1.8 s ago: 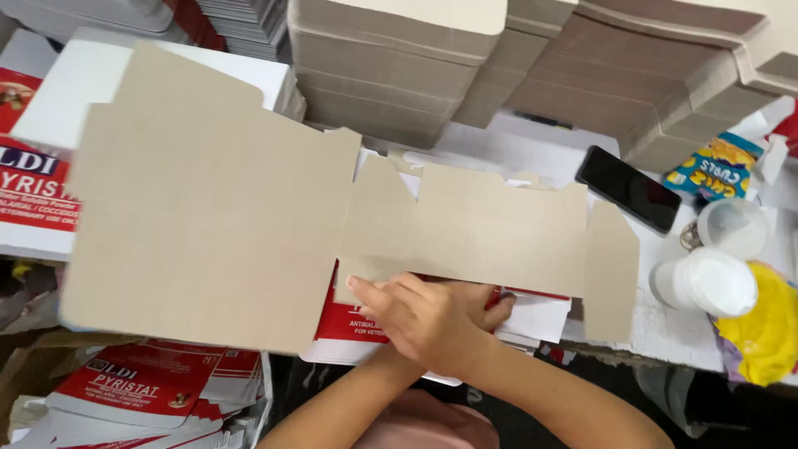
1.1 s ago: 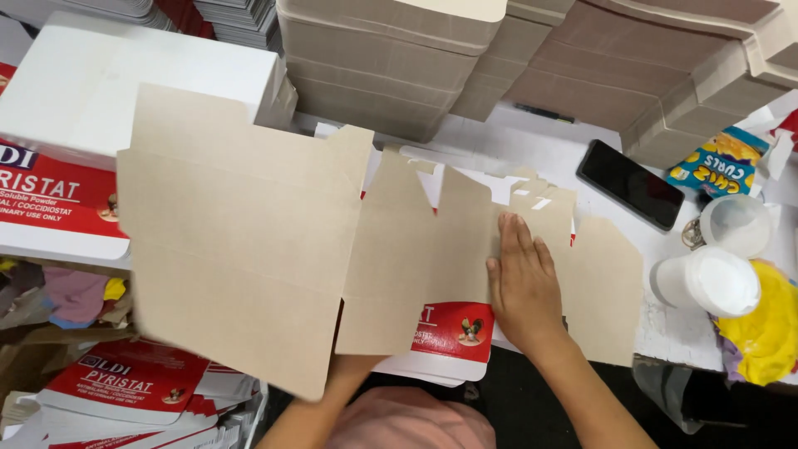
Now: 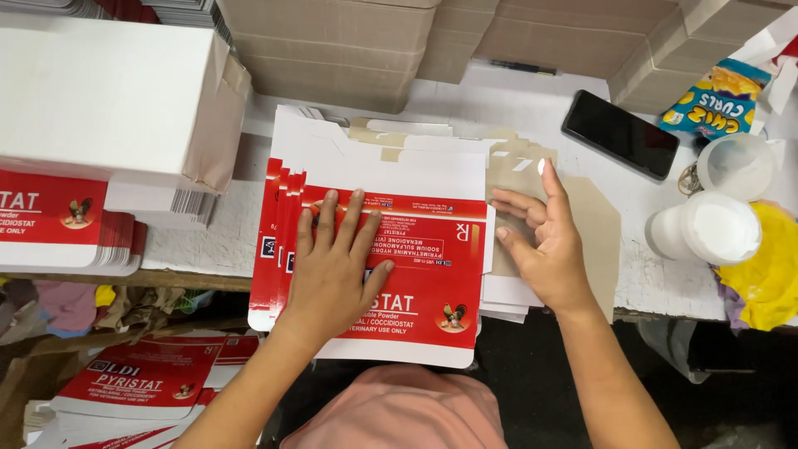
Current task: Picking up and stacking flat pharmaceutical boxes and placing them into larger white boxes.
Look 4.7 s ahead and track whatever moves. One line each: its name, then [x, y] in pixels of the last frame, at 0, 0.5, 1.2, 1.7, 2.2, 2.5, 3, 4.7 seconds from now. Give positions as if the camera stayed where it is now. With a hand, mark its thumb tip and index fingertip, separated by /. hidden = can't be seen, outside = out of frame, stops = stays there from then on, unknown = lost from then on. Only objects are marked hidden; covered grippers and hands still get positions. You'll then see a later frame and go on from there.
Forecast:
left hand: [390, 263]/[373, 212] [401, 374]/[399, 283] [402, 368]/[391, 279] [400, 369]/[391, 280] [401, 369]/[392, 280] [402, 368]/[391, 280] [398, 367]/[389, 282] [493, 281]/[495, 231]
right hand: [498, 230]/[547, 160] [497, 233]/[541, 164] [526, 229]/[534, 178] [518, 239]/[498, 212] [525, 294]/[489, 266] [647, 263]/[653, 208] [497, 253]/[519, 207] outside

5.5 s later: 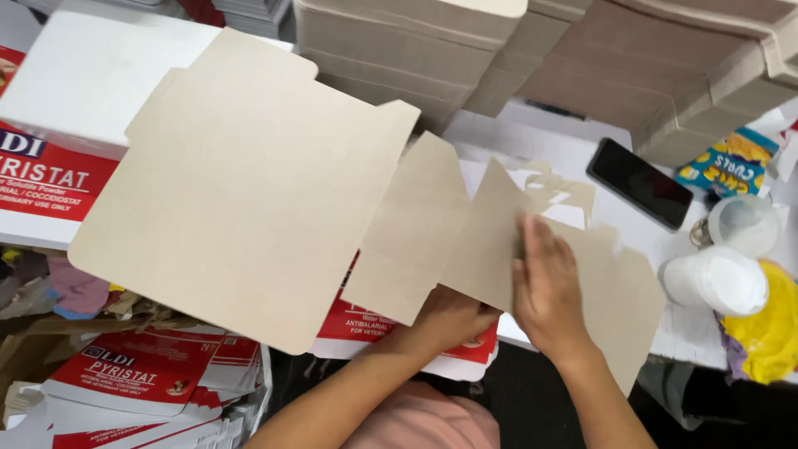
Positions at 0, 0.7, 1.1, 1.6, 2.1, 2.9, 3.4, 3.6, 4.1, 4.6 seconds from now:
red and white Pyristat carton blank: [368, 224] [354, 242] [452, 268] [477, 255] [493, 267] [473, 262] [462, 263] [447, 269] [434, 260] [440, 264]
left hand: [502, 301]/[495, 278] outside/[296, 369] [411, 372]/[422, 296] [407, 352]/[406, 266] [393, 266]/[385, 199] [420, 379]/[420, 285] [424, 386]/[425, 291] stops
right hand: [517, 259]/[531, 215] [480, 252]/[499, 204] [548, 230]/[578, 182] [507, 253]/[544, 184] [518, 253]/[558, 184] [691, 291]/[728, 279] [704, 298]/[700, 281] [553, 277]/[546, 255] [531, 254]/[522, 241] [592, 311]/[581, 282]

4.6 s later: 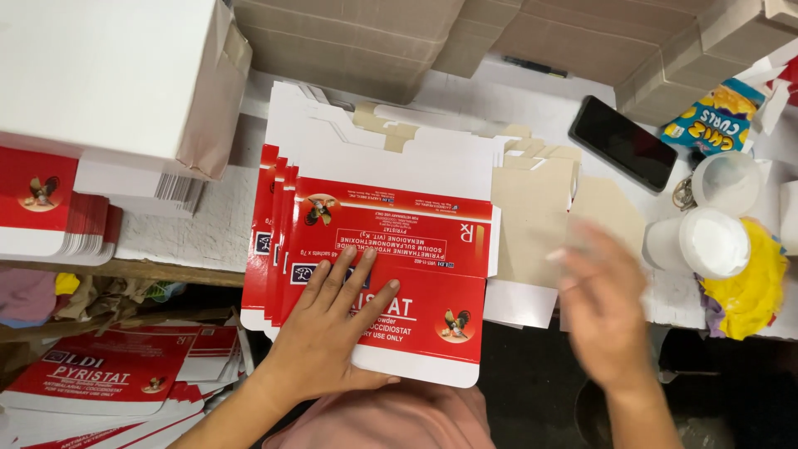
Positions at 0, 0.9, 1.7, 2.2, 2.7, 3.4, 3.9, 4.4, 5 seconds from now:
red and white Pyristat carton blank: [405, 256] [408, 236] [401, 264] [385, 267] [424, 366] [424, 366] [424, 366] hidden hidden
red and white Pyristat carton blank: hidden hidden outside outside [311, 201] [347, 217] [312, 242] [418, 258] [413, 252]
left hand: [400, 379]/[395, 281] [401, 378]/[394, 277] [495, 285]/[499, 231] [495, 284]/[499, 227] [481, 284]/[483, 239] [494, 290]/[481, 246] [379, 376]/[371, 337] [394, 378]/[409, 277] [393, 367]/[399, 267]
right hand: [576, 287]/[565, 257] [497, 255]/[529, 207] unknown

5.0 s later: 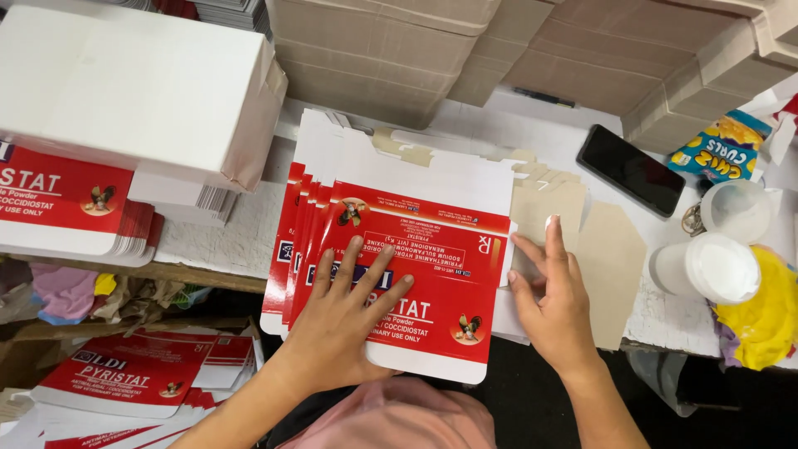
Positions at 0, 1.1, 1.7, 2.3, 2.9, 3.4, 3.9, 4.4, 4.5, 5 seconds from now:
red and white Pyristat carton blank: [424, 262] [423, 259] [430, 257] [432, 251] [431, 245] [433, 251] [417, 250] [351, 316] stops
red and white Pyristat carton blank: hidden hidden hidden hidden hidden outside [381, 86] [322, 202] [338, 189] [357, 214]
left hand: [403, 371]/[410, 275] [402, 373]/[406, 275] [405, 367]/[407, 273] [400, 367]/[405, 273] [483, 308]/[479, 252] [502, 296]/[509, 246] [500, 295]/[506, 244] [480, 280]/[484, 254] [484, 288]/[486, 270] [466, 320]/[444, 266]
right hand: [513, 274]/[559, 214] [537, 252]/[519, 228] [554, 313]/[538, 286] [517, 275]/[556, 228] [508, 267]/[551, 224] [563, 58]/outside unknown

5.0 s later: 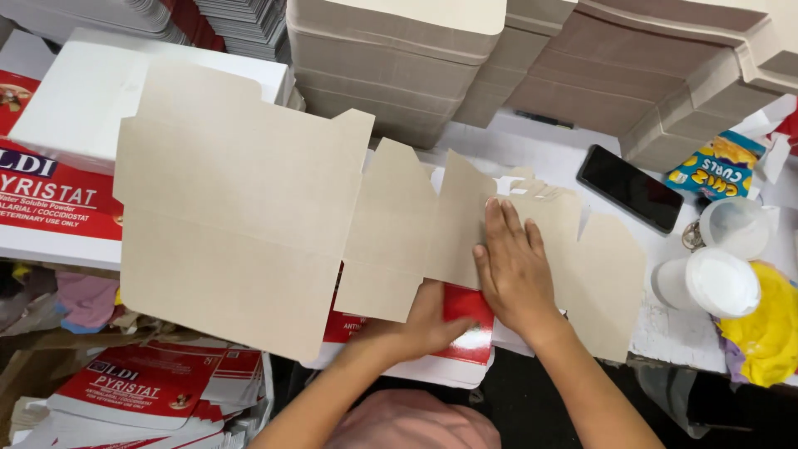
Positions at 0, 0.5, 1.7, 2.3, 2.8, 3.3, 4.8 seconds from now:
red and white Pyristat carton blank: [368, 231] [369, 234] [425, 265] [424, 261] [422, 277] [425, 276] [430, 263]
left hand: [469, 330]/[448, 279] [379, 385]/[358, 274] [412, 374]/[412, 280] [375, 272]/[373, 215] [399, 391]/[409, 305] [401, 397]/[405, 310] [392, 377]/[402, 297]
right hand: [478, 249]/[494, 203] [483, 247]/[503, 197] [493, 261]/[527, 196] [495, 261]/[519, 198] [526, 263]/[548, 203] [524, 280]/[509, 255] [514, 277]/[544, 231]

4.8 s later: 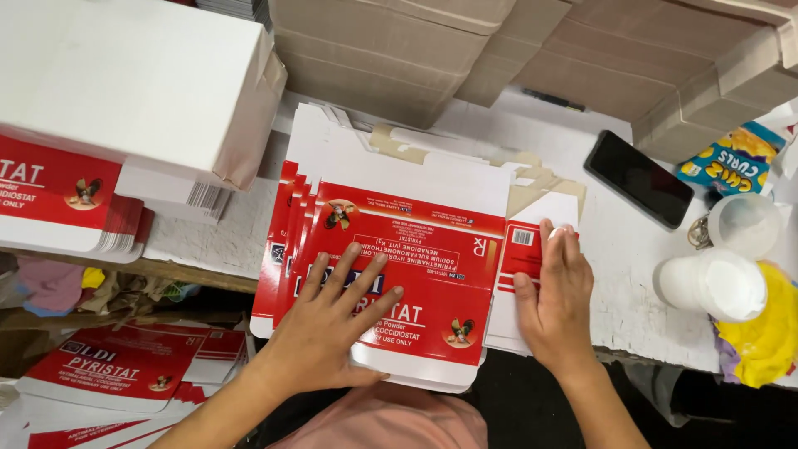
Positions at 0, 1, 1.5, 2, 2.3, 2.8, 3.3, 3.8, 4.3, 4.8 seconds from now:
red and white Pyristat carton blank: [430, 262] [431, 262] [429, 259] [428, 266] [353, 322] [353, 322] [353, 322] hidden hidden hidden
red and white Pyristat carton blank: hidden outside outside outside [330, 195] [364, 217] [347, 232] [428, 272] stops
left hand: [382, 376]/[395, 292] [506, 299]/[512, 247] [507, 294]/[514, 244] [505, 289]/[511, 237] [460, 258]/[454, 241] [450, 301]/[444, 270] unknown
right hand: [518, 274]/[558, 227] [525, 254]/[574, 191] outside [622, 36]/[623, 30] [420, 287]/[403, 245] [478, 242]/[501, 192] [471, 244]/[498, 195] [568, 269]/[584, 217] [515, 284]/[544, 232] [540, 274]/[536, 234]

